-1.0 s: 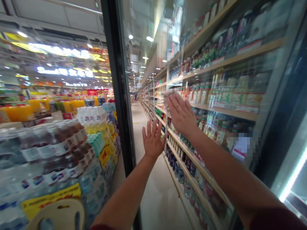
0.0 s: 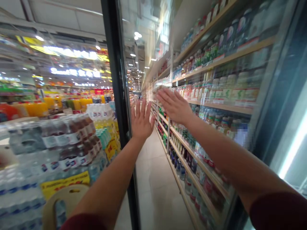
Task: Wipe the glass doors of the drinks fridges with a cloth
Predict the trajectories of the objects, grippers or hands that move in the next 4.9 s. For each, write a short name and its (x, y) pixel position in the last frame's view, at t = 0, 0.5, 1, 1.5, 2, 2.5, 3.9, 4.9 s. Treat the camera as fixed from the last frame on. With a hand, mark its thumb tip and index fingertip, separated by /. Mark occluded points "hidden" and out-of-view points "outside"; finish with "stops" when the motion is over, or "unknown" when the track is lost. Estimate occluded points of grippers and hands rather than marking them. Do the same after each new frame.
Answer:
small beige cleaning cloth: (162, 95) (195, 62) (184, 70) (192, 65) (201, 65) (204, 84) (163, 72) (200, 65)
right hand: (166, 105)/(157, 93) (185, 79)/(188, 63) (185, 84)/(183, 69) (190, 81)/(186, 67) (194, 82)/(193, 62) (199, 100)/(197, 83) (165, 87)/(157, 72) (197, 80)/(196, 64)

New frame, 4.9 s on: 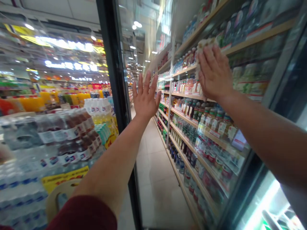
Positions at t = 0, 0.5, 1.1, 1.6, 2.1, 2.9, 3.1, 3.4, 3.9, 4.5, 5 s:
small beige cleaning cloth: (206, 52) (228, 56) (221, 49) (181, 45) (163, 48) (204, 49) (220, 44) (239, 46) (240, 55) (236, 50) (158, 68)
left hand: (161, 92)/(157, 76) (161, 93)/(157, 77) (161, 93)/(157, 76) (161, 92)/(156, 77) (161, 93)/(156, 77) (160, 93)/(156, 78) (160, 93)/(156, 78) (161, 92)/(157, 77) (162, 92)/(157, 77) (161, 92)/(157, 77) (156, 92)/(150, 69)
right hand: (202, 71)/(202, 51) (217, 78)/(219, 57) (217, 70)/(217, 49) (175, 68)/(170, 50) (165, 65)/(159, 46) (200, 70)/(196, 53) (208, 66)/(214, 44) (222, 68)/(233, 44) (228, 77)/(236, 55) (221, 72)/(231, 50) (155, 80)/(153, 65)

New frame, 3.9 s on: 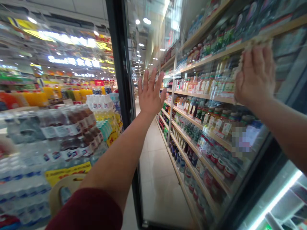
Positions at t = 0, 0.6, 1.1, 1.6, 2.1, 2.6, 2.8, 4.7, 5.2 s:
small beige cleaning cloth: (256, 50) (253, 44) (164, 63) (160, 60) (147, 51) (157, 77) (172, 96) (184, 130) (190, 126)
left hand: (167, 89)/(163, 73) (166, 89)/(162, 73) (162, 89)/(156, 64) (169, 75)/(165, 56) (164, 78)/(162, 55) (166, 100)/(168, 79) (168, 112)/(178, 98) (193, 147)/(205, 138) (197, 144)/(198, 127)
right hand: (240, 75)/(251, 50) (233, 68)/(246, 44) (161, 76)/(159, 59) (187, 128)/(190, 116) (190, 131)/(194, 120) (196, 135)/(193, 122) (196, 134)/(193, 123) (212, 156)/(213, 144) (211, 155)/(214, 144)

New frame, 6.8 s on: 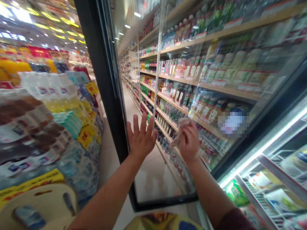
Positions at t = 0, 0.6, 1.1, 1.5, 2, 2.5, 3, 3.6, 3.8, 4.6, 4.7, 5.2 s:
small beige cleaning cloth: (183, 129) (194, 129) (197, 132) (215, 131) (238, 134) (225, 130) (183, 139) (182, 122) (180, 130) (220, 128) (212, 139) (227, 147)
right hand: (185, 136)/(181, 127) (187, 134)/(198, 122) (188, 142)/(195, 132) (205, 138)/(217, 129) (230, 140)/(244, 133) (213, 137)/(226, 129) (181, 144)/(186, 133) (178, 139)/(178, 126) (181, 140)/(182, 127) (211, 137)/(221, 128) (209, 142)/(218, 133) (220, 145)/(234, 138)

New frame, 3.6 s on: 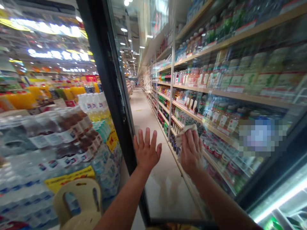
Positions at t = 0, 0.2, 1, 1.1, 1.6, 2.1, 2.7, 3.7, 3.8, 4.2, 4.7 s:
small beige cleaning cloth: (186, 134) (185, 142) (234, 142) (226, 155) (248, 167) (207, 145) (189, 128) (189, 144) (185, 145) (197, 145) (228, 142)
right hand: (184, 151)/(181, 137) (187, 152)/(185, 140) (223, 152)/(234, 142) (222, 157)/(232, 148) (238, 163)/(257, 156) (202, 153)/(208, 144) (189, 145)/(186, 132) (193, 155)/(188, 142) (194, 155)/(187, 143) (200, 152)/(200, 140) (225, 149)/(233, 138)

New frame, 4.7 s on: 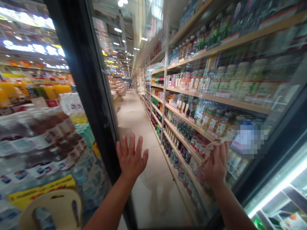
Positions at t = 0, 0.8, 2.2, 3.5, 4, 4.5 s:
small beige cleaning cloth: (215, 147) (205, 144) (203, 117) (196, 142) (175, 119) (178, 101)
left hand: (146, 148)/(141, 138) (146, 149)/(141, 138) (146, 152)/(140, 141) (147, 153)/(141, 139) (147, 154)/(141, 140) (148, 157)/(142, 142)
right hand: (212, 154)/(219, 143) (207, 146)/(215, 133) (197, 136)/(200, 119) (195, 156)/(193, 143) (179, 143)/(171, 128) (176, 128)/(170, 108)

